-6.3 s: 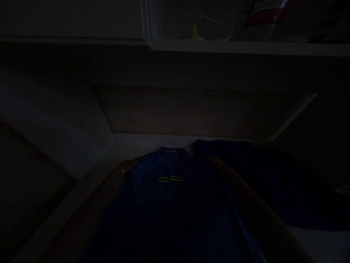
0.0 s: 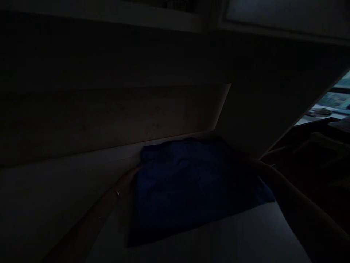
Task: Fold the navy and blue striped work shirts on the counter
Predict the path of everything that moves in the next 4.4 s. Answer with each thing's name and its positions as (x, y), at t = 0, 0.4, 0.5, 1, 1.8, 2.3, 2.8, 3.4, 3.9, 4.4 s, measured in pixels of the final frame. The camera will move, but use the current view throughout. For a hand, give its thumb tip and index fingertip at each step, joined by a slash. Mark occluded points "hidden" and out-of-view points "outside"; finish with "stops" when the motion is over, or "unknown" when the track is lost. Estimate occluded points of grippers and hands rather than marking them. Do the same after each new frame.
left hand: (146, 167)/(149, 170) (144, 151)/(142, 149) (145, 155)/(144, 151) (166, 159)/(163, 152) (162, 222)/(163, 202) unknown

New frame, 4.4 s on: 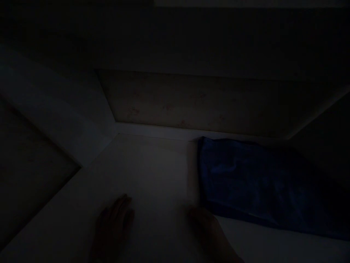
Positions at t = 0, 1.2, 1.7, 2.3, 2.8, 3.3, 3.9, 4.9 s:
blue work shirt with thin yellow stripes: (262, 184) (254, 181) (259, 187) (255, 243) (211, 218) (131, 194) (134, 186) hidden
left hand: (129, 211)/(130, 199) (213, 174)/(209, 171) (227, 201)/(229, 203) (220, 200)/(205, 185) (157, 179)/(159, 181) (90, 157)/(94, 148) (128, 161)/(132, 156) unknown

